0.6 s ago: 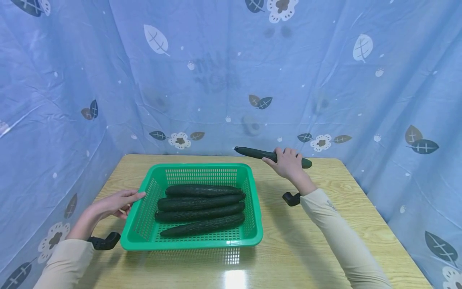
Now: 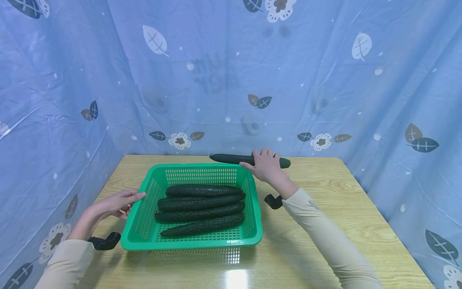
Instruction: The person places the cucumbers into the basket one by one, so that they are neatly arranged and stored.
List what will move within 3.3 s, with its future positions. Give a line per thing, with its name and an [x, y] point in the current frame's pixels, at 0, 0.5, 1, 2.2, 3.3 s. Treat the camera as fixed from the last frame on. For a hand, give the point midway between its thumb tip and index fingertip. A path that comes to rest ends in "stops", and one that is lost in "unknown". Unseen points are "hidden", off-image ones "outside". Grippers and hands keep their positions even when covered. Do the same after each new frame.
dark green cucumber: [250, 161] [229, 167] [209, 179] [200, 204] [201, 214]
right hand: [249, 162] [227, 169] [208, 180] [201, 202] [219, 194]

